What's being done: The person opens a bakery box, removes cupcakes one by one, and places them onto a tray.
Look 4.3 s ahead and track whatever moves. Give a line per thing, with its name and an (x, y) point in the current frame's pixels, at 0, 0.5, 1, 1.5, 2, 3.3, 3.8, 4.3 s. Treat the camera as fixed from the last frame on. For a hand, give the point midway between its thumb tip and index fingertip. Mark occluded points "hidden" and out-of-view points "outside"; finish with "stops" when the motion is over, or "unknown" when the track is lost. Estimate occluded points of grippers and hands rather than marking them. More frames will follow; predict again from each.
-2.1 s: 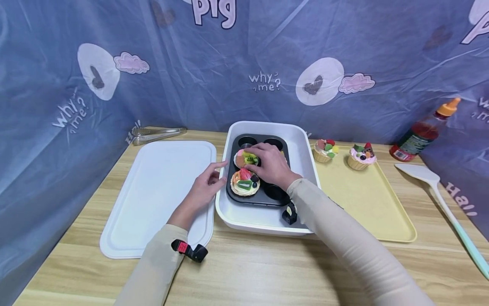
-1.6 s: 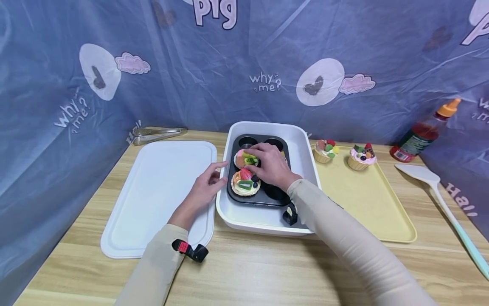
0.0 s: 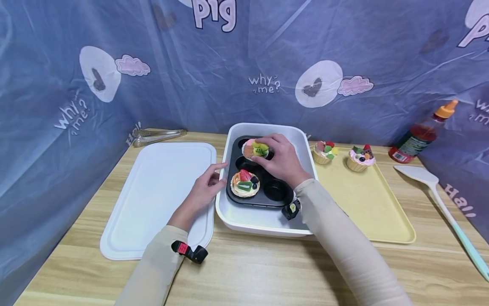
pink cupcake with kiwi and yellow fruit in brown cup: (256, 150) (260, 148) (264, 146) (268, 146) (276, 146) (329, 145) (330, 151) (336, 161)
right hand: (258, 150) (264, 148) (268, 145) (272, 145) (280, 143) (336, 140) (338, 146) (343, 160)

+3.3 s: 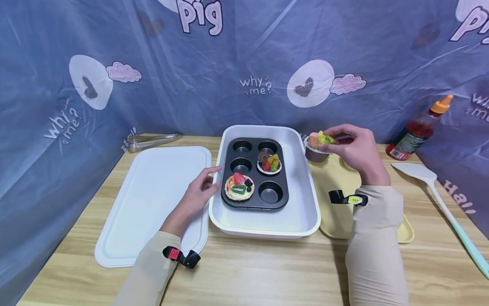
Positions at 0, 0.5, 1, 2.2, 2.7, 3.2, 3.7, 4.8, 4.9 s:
pink cupcake with kiwi and yellow fruit in brown cup: (319, 145) (320, 151) (327, 162) (324, 172) stops
right hand: (329, 140) (331, 146) (337, 159) (334, 171) (336, 170) (334, 161) (313, 156) (276, 155) (275, 155)

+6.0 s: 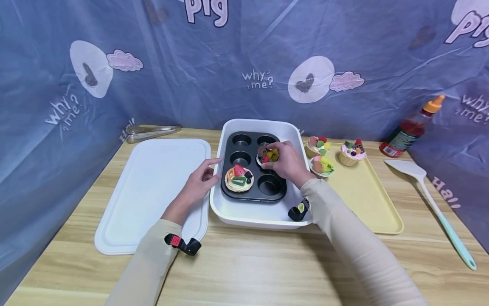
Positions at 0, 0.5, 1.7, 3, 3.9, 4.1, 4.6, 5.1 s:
chocolate cupcake with fruit topping: (268, 156) (268, 156) (274, 150) (289, 148) (335, 150) (348, 150) (363, 154) (371, 161)
right hand: (270, 157) (270, 157) (275, 150) (290, 146) (339, 144) (354, 144) (367, 150) (376, 156)

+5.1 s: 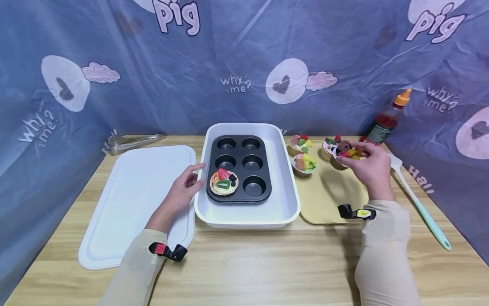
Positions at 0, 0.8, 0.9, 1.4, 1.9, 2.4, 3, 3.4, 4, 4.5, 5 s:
chocolate cupcake with fruit topping: (346, 156) (347, 166) (345, 167) (340, 168) stops
right hand: (353, 150) (350, 162) (349, 163) (345, 163) (346, 162) (346, 154) (286, 151) (257, 160) (233, 174) (226, 183) (223, 182)

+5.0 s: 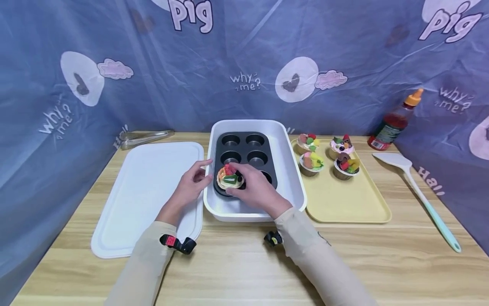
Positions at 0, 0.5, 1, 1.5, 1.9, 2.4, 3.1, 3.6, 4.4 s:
cream cupcake with strawberry and green leaves: (230, 177) (229, 178) (228, 179) (227, 179) (226, 178) (230, 172) (243, 167) (288, 158) (317, 167)
right hand: (231, 178) (233, 175) (231, 176) (230, 178) (230, 178) (234, 172) (251, 167) (298, 154) (330, 165)

